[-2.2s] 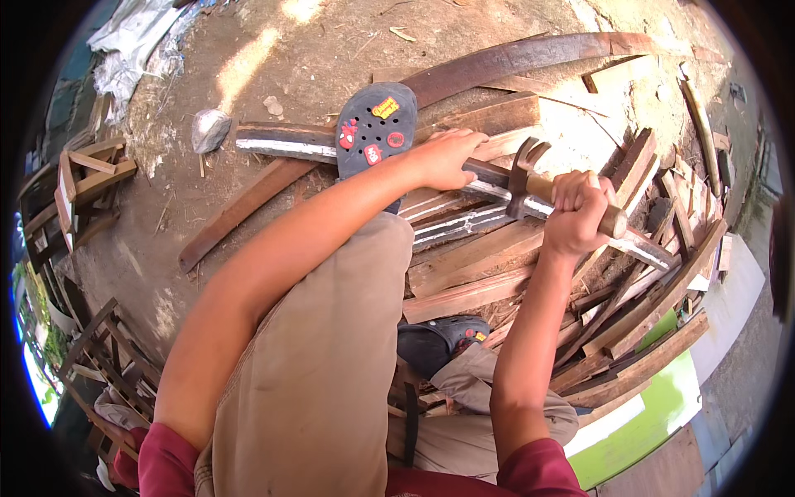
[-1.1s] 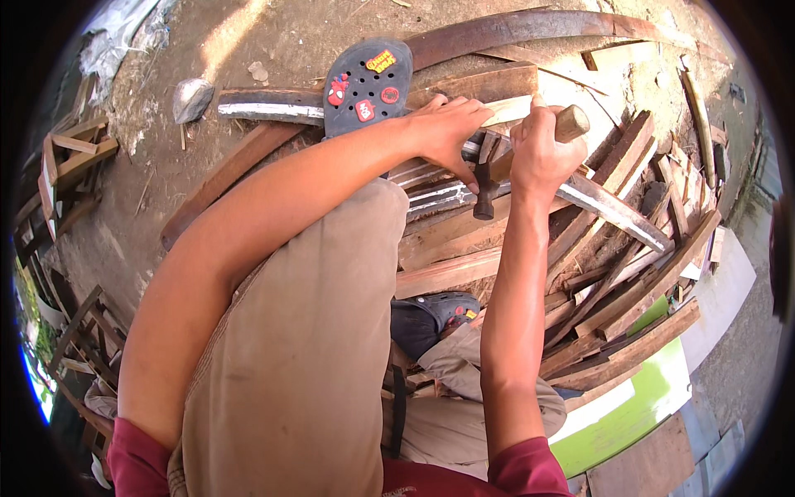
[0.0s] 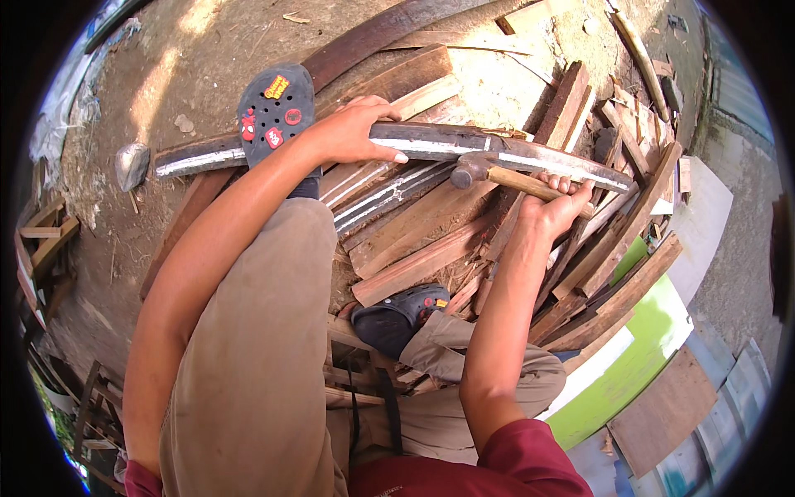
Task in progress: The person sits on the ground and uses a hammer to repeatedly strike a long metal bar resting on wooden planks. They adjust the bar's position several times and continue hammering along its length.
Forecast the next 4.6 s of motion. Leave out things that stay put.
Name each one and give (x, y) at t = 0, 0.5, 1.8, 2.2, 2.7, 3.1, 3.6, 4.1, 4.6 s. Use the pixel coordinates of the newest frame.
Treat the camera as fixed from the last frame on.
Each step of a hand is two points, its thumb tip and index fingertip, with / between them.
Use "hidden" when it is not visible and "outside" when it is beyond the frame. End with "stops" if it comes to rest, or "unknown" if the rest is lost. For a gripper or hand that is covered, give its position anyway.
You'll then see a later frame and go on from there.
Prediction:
claw hammer with wooden handle: (509, 179) (453, 200) (504, 185) (502, 179) (482, 184) (508, 180) (503, 178) (513, 181) (516, 187)
left hand: (401, 162)/(399, 118) (404, 177)/(412, 122) (398, 162)/(403, 128) (399, 185)/(406, 114) (392, 179)/(407, 115) stops
right hand: (592, 184)/(572, 190) (429, 155)/(435, 174) (593, 217)/(559, 184) (629, 210)/(581, 228) (579, 206)/(545, 235) (608, 211)/(586, 230) (605, 207)/(581, 231) (614, 197)/(582, 215) (612, 207)/(570, 205)

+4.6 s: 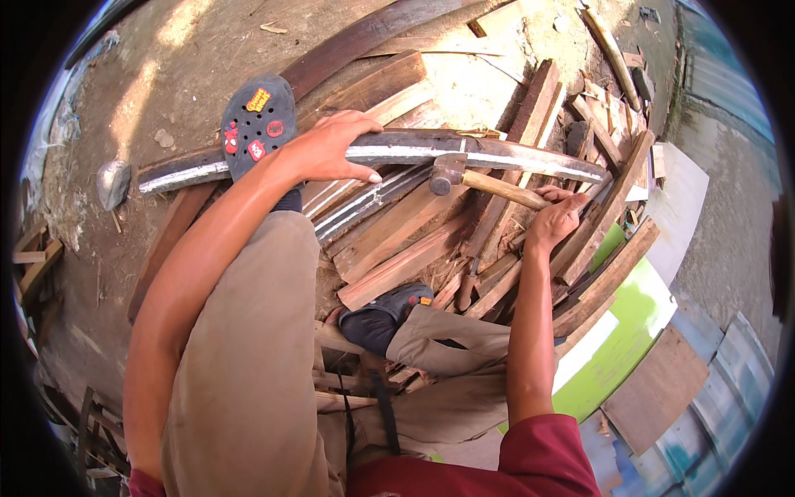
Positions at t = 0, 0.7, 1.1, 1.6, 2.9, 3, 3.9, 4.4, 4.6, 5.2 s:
claw hammer with wooden handle: (492, 185) (496, 179) (486, 181) (385, 231) (461, 223) (468, 214) (460, 201) (460, 199) (466, 205) (448, 174)
long dark bar with white stripe: (400, 147) (411, 143) (411, 143) (410, 146) (421, 146) (420, 146) (411, 146) (410, 143) (409, 145) (425, 142)
left hand: (375, 181)/(381, 130) (435, 203)/(439, 171) (416, 195)/(430, 163) (379, 176)/(399, 162) (361, 147)/(366, 130) (360, 146)/(365, 128) (363, 148)/(368, 131) (362, 147)/(368, 131) (361, 149)/(367, 131) (386, 163)/(399, 136)
right hand: (585, 198)/(544, 199) (585, 177)/(544, 186) (506, 205)/(521, 189) (393, 238)/(392, 249) (450, 219)/(455, 215) (456, 211)/(465, 207) (447, 205)/(476, 190) (448, 205)/(478, 189) (456, 207)/(477, 197) (494, 166)/(451, 159)

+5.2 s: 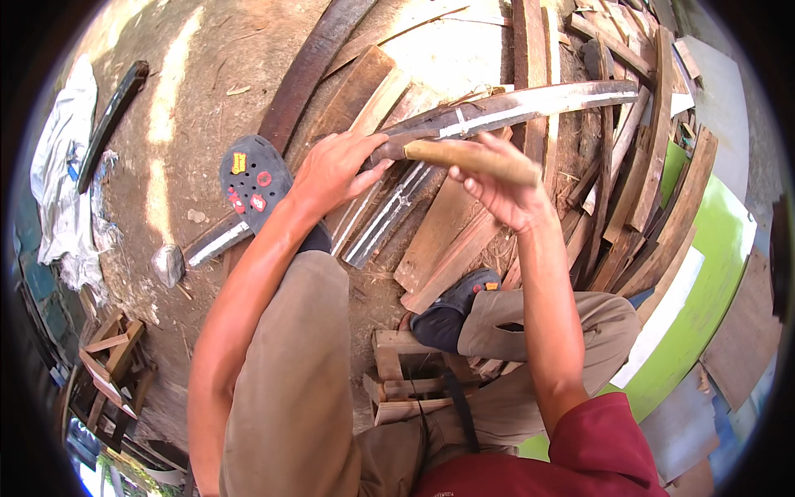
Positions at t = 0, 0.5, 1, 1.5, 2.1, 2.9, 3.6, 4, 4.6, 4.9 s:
claw hammer with wooden handle: (450, 154) (503, 140) (485, 152) (487, 143) (486, 142) (528, 163) (512, 131) (446, 151) (489, 150) (492, 156)
long dark bar with white stripe: (410, 132) (415, 133) (402, 139) (401, 140) (396, 142) (400, 140) (387, 147) (383, 150) (393, 145) (391, 144)
left hand: (384, 167)/(384, 137) (404, 168)/(406, 130) (355, 164)/(357, 135) (352, 162)/(352, 132) (353, 161)/(351, 136) (352, 158)/(348, 136) (355, 152)/(351, 132) (355, 152)/(351, 131) (349, 152)/(344, 132) (347, 159)/(345, 136)
right hand: (492, 127)/(449, 137) (563, 116)/(559, 127) (549, 110)/(542, 128) (547, 111)/(543, 121) (551, 108)/(543, 121) (559, 116)/(565, 139) (534, 47)/(517, 87) (420, 150)/(443, 153) (454, 159)/(479, 156) (477, 180)/(488, 169)

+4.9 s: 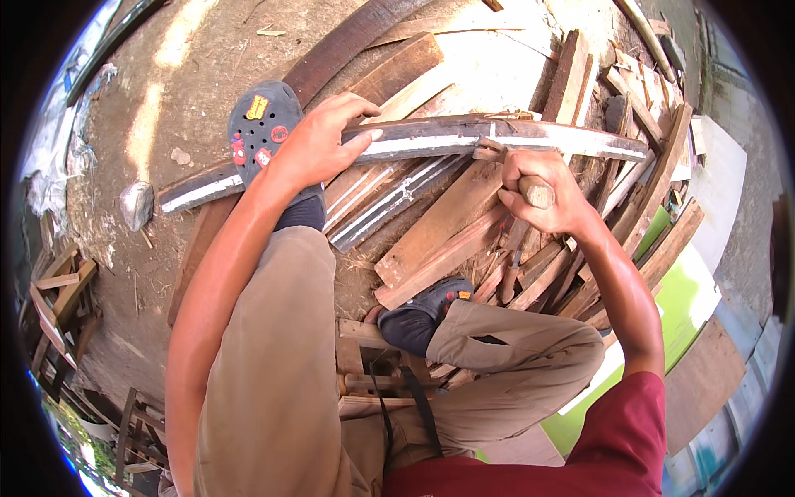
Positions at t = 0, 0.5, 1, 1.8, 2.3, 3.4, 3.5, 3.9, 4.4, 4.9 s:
claw hammer with wooden handle: (524, 181) (513, 170) (530, 184) (542, 248) (514, 244) (519, 170) (525, 170) (605, 238) (558, 261) (536, 266)
long dark bar with white stripe: (422, 137) (421, 135) (422, 133) (431, 135) (431, 135) (421, 129) (422, 128) (403, 125) stops
left hand: (375, 138)/(378, 113) (383, 142)/(391, 109) (368, 164)/(398, 120) (462, 207)/(474, 185) (443, 219)/(442, 211) (358, 177)/(386, 134) (359, 175)/(389, 134) (417, 178)/(438, 144) (462, 248)/(472, 234) (453, 261)/(449, 254)
right hand: (504, 199)/(517, 192) (526, 183)/(536, 197) (543, 235)/(549, 236) (625, 278)/(608, 291) (579, 287)/(575, 294) (509, 197)/(522, 207) (511, 212)/(530, 218) (656, 259)/(643, 273) (639, 292)/(622, 304) (608, 311)/(596, 319)

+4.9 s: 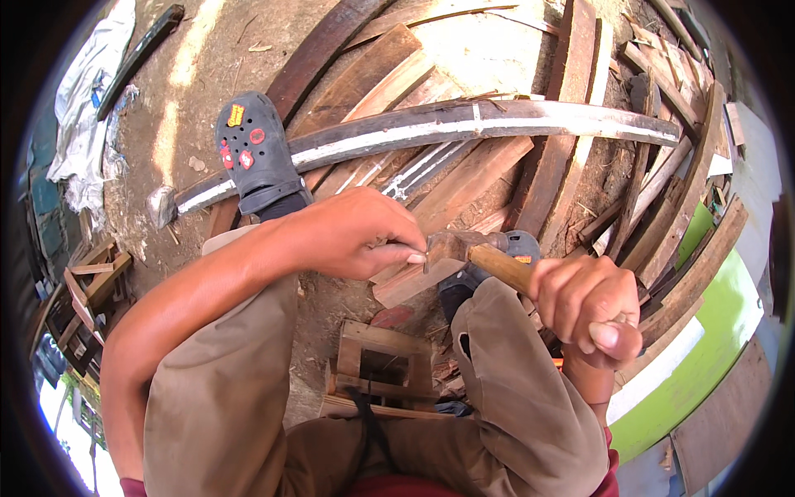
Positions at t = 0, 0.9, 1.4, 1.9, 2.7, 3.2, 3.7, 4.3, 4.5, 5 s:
claw hammer with wooden handle: (502, 266) (460, 128) (501, 155) (592, 256) (579, 182) (497, 71) (504, 110) (512, 144) (513, 137) (537, 213)
long dark bar with white stripe: (412, 125) (412, 125) (412, 125) (412, 125) (415, 121) (424, 124) (425, 121) (423, 115) stops
left hand: (415, 260)/(413, 252) (374, 239)/(365, 213) (371, 220)/(367, 192) (392, 190)/(398, 155) (404, 86)/(385, 70) (408, 88)/(391, 76) (408, 87)/(391, 74) (402, 86)/(396, 74) (421, 78)/(416, 69) (444, 58)/(433, 62)
right hand: (599, 332)/(591, 341) (459, 39)/(464, 106) (571, 141)/(549, 169) (673, 285)/(627, 291) (564, 154)/(543, 179) (454, 57)/(477, 98) (513, 46)/(498, 93) (546, 100)/(523, 139) (533, 71)/(518, 116) (579, 263)/(569, 277)

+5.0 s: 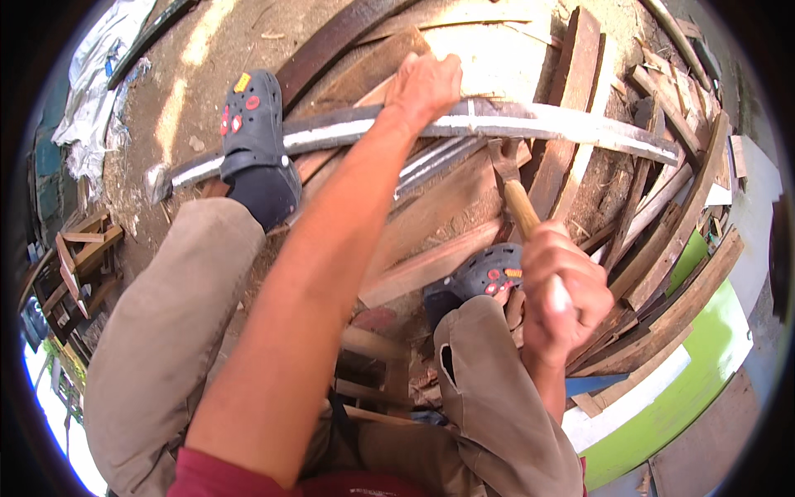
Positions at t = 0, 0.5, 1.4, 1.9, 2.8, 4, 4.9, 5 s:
claw hammer with wooden handle: (523, 211) (561, 239) (571, 250) (585, 237) (605, 120) (620, 125) (568, 196) (593, 203)
long dark bar with white stripe: (429, 119) (451, 117) (451, 117) (463, 112) (451, 114) (455, 118) (461, 114) (457, 111)
left hand: (447, 62)/(436, 65) (472, 97)/(469, 94) (491, 187)/(491, 190) (474, 93)/(463, 70) (479, 100)/(458, 93) (482, 101)/(459, 94) (454, 80)/(459, 73) (446, 75)/(453, 70)
right hand: (564, 263)/(554, 281) (630, 318)/(604, 325) (597, 332)/(582, 338) (624, 250)/(593, 251) (661, 119)/(653, 125) (685, 109)/(670, 114) (574, 150)/(570, 169) (566, 166)/(568, 196)

